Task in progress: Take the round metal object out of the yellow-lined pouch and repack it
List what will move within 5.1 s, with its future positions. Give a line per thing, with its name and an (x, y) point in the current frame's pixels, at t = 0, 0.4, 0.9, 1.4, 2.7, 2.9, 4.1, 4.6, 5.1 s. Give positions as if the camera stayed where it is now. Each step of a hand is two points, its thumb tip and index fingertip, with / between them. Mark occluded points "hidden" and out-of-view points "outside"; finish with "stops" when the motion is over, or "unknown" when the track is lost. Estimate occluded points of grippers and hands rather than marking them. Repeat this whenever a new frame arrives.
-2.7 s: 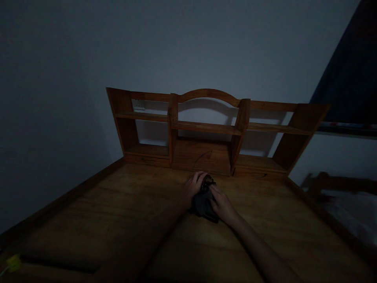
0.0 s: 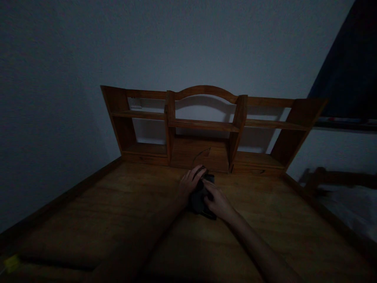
gray and yellow fabric pouch: (201, 201) (201, 205) (202, 209) (211, 208) stops
right hand: (207, 197)/(199, 181) (206, 193)/(202, 184) (204, 192)/(201, 187) (214, 190)/(206, 183) (211, 191)/(208, 189) (208, 191)/(209, 188) (212, 193)/(206, 189) (210, 192)/(205, 190) (206, 193)/(206, 189)

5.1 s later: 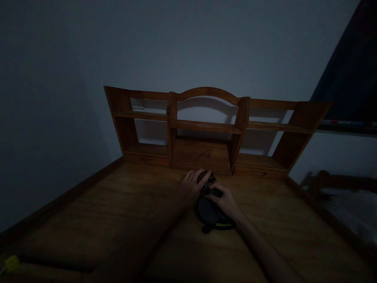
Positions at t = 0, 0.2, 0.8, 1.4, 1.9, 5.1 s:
gray and yellow fabric pouch: (211, 210) (211, 210) (210, 209) (213, 206) (217, 208) (219, 217)
left hand: (205, 186)/(210, 173) (204, 186)/(211, 173) (204, 183)/(208, 170) (202, 181)/(201, 166) (208, 191)/(208, 173) (211, 196)/(205, 173)
right hand: (207, 195)/(208, 191) (206, 195)/(208, 190) (207, 194)/(209, 192) (215, 188)/(211, 185) (215, 184)/(214, 176) (217, 184)/(213, 172)

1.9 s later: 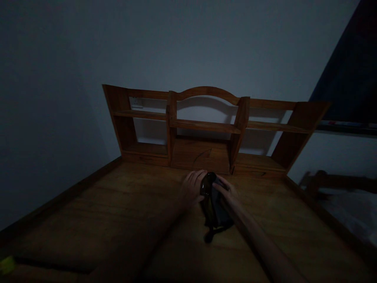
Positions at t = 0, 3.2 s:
gray and yellow fabric pouch: (217, 208) (219, 217)

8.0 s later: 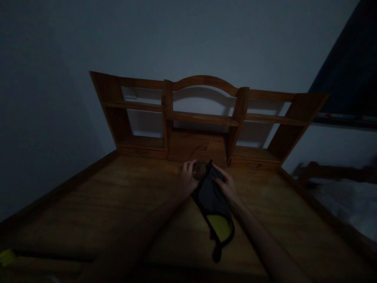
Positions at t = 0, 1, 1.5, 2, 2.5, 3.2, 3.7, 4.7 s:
gray and yellow fabric pouch: (214, 207) (216, 209) (214, 213) (214, 212) (213, 210) (215, 210) (215, 210) (210, 215)
left hand: (201, 176)/(198, 161) (200, 177)/(202, 162) (198, 179)/(206, 165) (198, 178)/(209, 166) (201, 178)/(202, 164) (206, 181)/(203, 164) (206, 181)/(204, 164) (204, 177)/(201, 163)
right hand: (215, 179)/(213, 164) (213, 186)/(201, 174) (210, 189)/(204, 179) (210, 190)/(205, 177) (212, 188)/(203, 177) (214, 186)/(203, 172) (213, 181)/(205, 175) (203, 186)/(202, 179)

